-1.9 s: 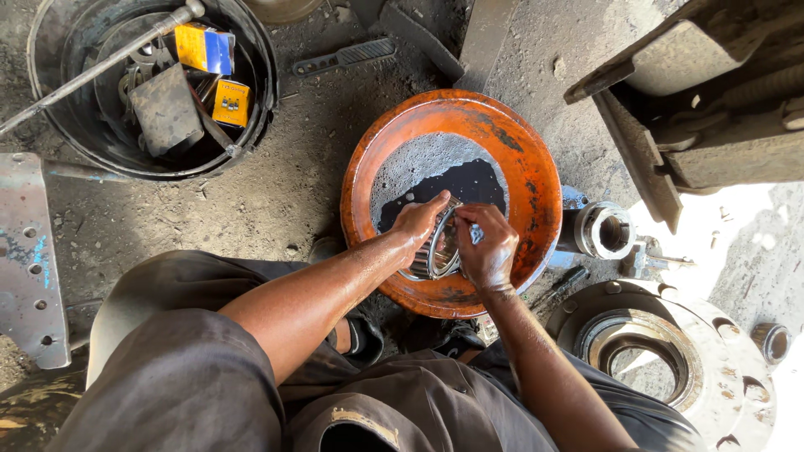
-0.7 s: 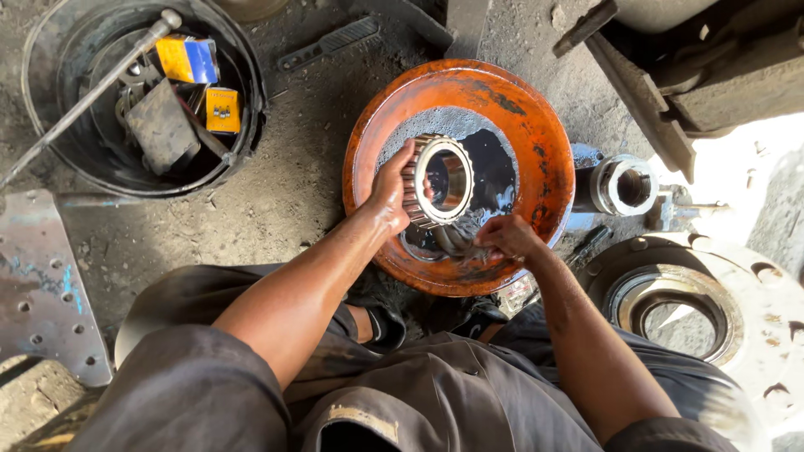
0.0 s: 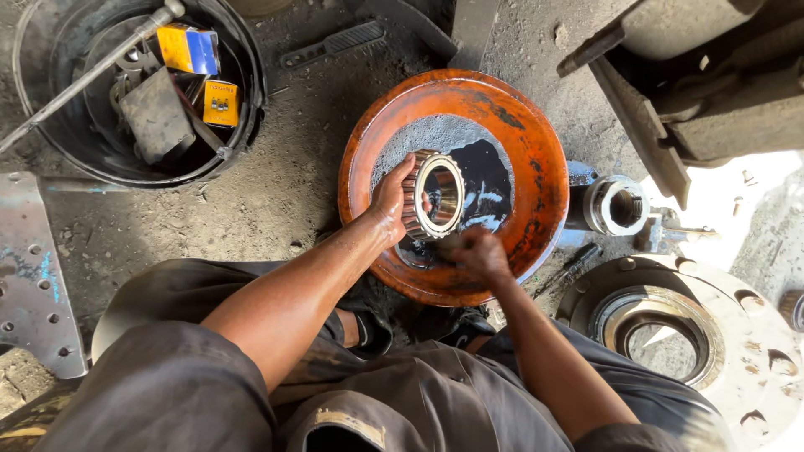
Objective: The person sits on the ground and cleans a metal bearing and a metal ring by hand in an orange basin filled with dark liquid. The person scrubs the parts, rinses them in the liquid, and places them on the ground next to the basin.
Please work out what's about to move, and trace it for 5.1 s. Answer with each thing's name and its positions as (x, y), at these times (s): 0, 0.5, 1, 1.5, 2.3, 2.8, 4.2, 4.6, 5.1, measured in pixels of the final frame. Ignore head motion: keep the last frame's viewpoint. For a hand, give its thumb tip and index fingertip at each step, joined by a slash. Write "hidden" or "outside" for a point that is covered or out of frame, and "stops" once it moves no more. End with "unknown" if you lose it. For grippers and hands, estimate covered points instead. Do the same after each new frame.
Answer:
tapered roller bearing: (433, 195) (425, 193) (438, 198) (427, 214) (461, 211) (479, 206) (637, 203) (628, 196) (623, 202)
wet grey rag: (450, 249) (442, 224) (467, 237) hidden hidden hidden (469, 214) stops
left hand: (410, 154)/(428, 174) (401, 151)/(421, 169) (419, 156)/(434, 176) (413, 172)/(420, 195) (452, 184)/(465, 192) (460, 205)/(451, 231) (492, 215)/(476, 187) (435, 216)/(421, 197) (434, 226)/(419, 206)
right hand: (466, 256)/(467, 244) (444, 233)/(445, 217) (471, 220)/(476, 205) (442, 223)/(442, 217) (459, 203)/(459, 189) (473, 224)/(477, 207) (592, 213)/(595, 219) (586, 207)/(594, 208) (587, 210)/(597, 213)

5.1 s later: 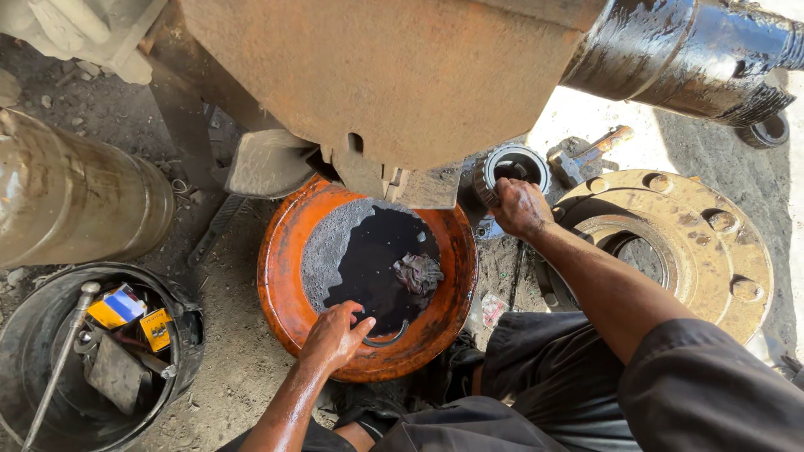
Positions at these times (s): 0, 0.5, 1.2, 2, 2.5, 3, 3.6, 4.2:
tapered roller bearing: (513, 176) (512, 178) (508, 164) (490, 186) stops
wet grey rag: (418, 272) (418, 272) (418, 272) (418, 272) (418, 272) (418, 272) (418, 272) (397, 255)
thin metal ring: (383, 330) (383, 330) (383, 330) (371, 343) (361, 314) (518, 154) hidden hidden
left hand: (372, 319)/(356, 307) (374, 323)/(358, 311) (377, 323)/(363, 309) (358, 320)/(350, 319) (356, 315)/(347, 312) (359, 316)/(347, 315) (364, 317)/(358, 316) (358, 325)/(352, 330)
right hand: (492, 202)/(502, 197) (494, 212)/(507, 199) (492, 205)/(501, 184) (401, 333)/(398, 326) (402, 289)/(401, 286) (553, 152)/(560, 146) (402, 250)/(392, 231) (382, 284)/(368, 244)

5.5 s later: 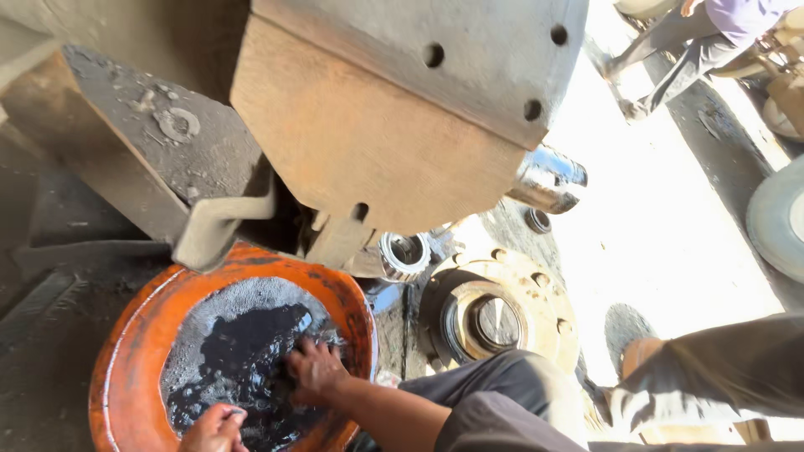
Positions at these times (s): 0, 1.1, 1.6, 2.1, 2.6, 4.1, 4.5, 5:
wet grey rag: (314, 354) (268, 394) (221, 439) (221, 448) (316, 358) (245, 433) stops
small metal bolt with nut: hidden hidden hidden hidden hidden (308, 342) (260, 376) hidden
left hand: (242, 413)/(244, 413) (269, 362)/(284, 370) (262, 343)/(296, 357) (272, 344)/(302, 349) (284, 357)/(292, 363) (271, 351)/(269, 340) (264, 393)/(263, 371) (263, 382)/(266, 388)
right hand: (290, 397)/(289, 367) (269, 382)/(240, 346) (224, 387)/(220, 381) (226, 358)/(246, 382) (317, 347)/(315, 328) (313, 336)/(301, 336) (324, 312)/(319, 305) (333, 290)/(331, 289)

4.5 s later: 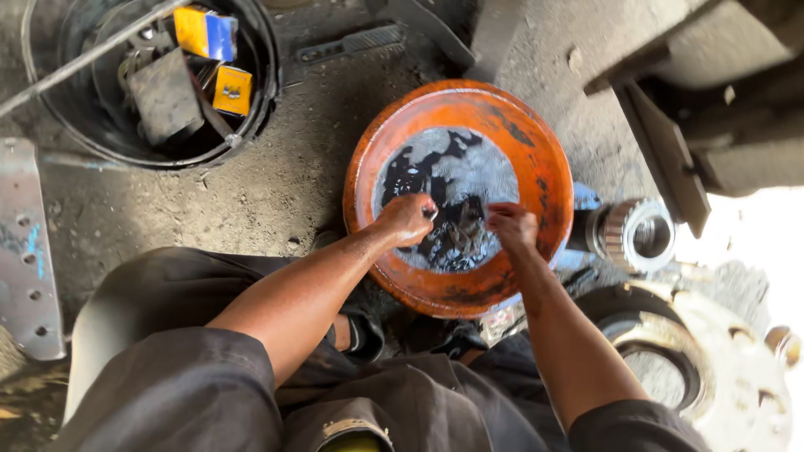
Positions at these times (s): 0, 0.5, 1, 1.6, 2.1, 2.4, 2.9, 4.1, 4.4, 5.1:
small metal bolt with nut: (430, 212) hidden hidden (435, 212) (446, 212) (453, 220) stops
left hand: (425, 226)/(432, 211) (424, 218)/(419, 224) (419, 211)/(424, 223) (431, 201)/(437, 209) (440, 211)/(448, 217) (443, 218)/(453, 215) (450, 222)/(450, 215) (451, 224)/(453, 214) (452, 223)/(452, 215) (448, 229)/(451, 217)
right hand: (492, 214)/(491, 206) (504, 205)/(501, 203) (506, 189)/(498, 185) (458, 198)/(448, 201) (484, 229)/(479, 224) (474, 230)/(468, 222) (472, 228)/(467, 220) (477, 222)/(463, 222) (471, 230)/(469, 217) (477, 224)/(466, 234)

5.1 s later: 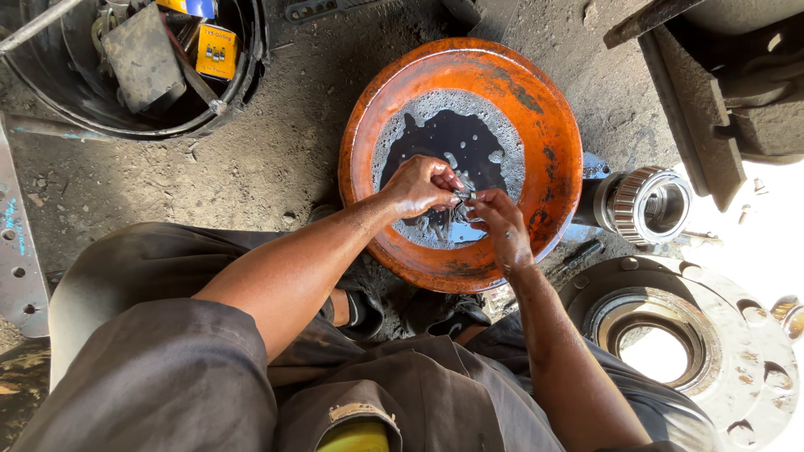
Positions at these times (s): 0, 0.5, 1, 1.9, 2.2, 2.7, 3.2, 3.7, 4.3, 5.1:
small metal bolt with nut: (464, 195) (460, 194) (452, 197) (452, 202) (445, 202) hidden hidden hidden hidden hidden
left hand: (456, 202)/(459, 189) (453, 198)/(456, 189) (446, 199)/(449, 193) (448, 206)/(448, 197) (442, 204)/(443, 198) (425, 186)/(426, 187) (416, 195)/(418, 193) (433, 199)/(437, 170) (503, 74)/(518, 39) (594, 44)/(585, 24)
right hand: (487, 196)/(475, 207) (477, 193)/(464, 211) (472, 191)/(456, 209) (470, 199)/(458, 212) (461, 200)/(454, 210) (664, 199)/(663, 204) (605, 198)/(608, 186) (479, 198)/(483, 180) (455, 147)/(449, 136) (571, 195)/(566, 186)

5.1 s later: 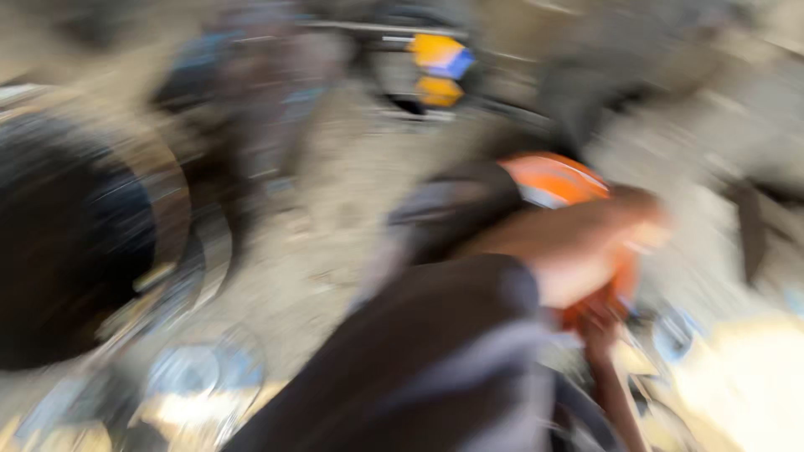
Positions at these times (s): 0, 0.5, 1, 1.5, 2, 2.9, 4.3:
wet grey rag: (515, 253) (515, 253) (516, 235) (493, 235) (539, 226) (556, 203) (546, 189)
left hand: (612, 192)/(607, 180) (542, 202)/(535, 185) (495, 200)/(487, 191) (503, 212)/(487, 217) (549, 204)/(543, 216) (576, 182)/(561, 185) (529, 197)/(531, 204)
right hand: (578, 299)/(575, 291) (570, 245)/(569, 232) (503, 249)/(506, 240) (495, 233)/(493, 234) (550, 218)/(536, 206) (574, 189)/(554, 178) (566, 157)/(557, 167)

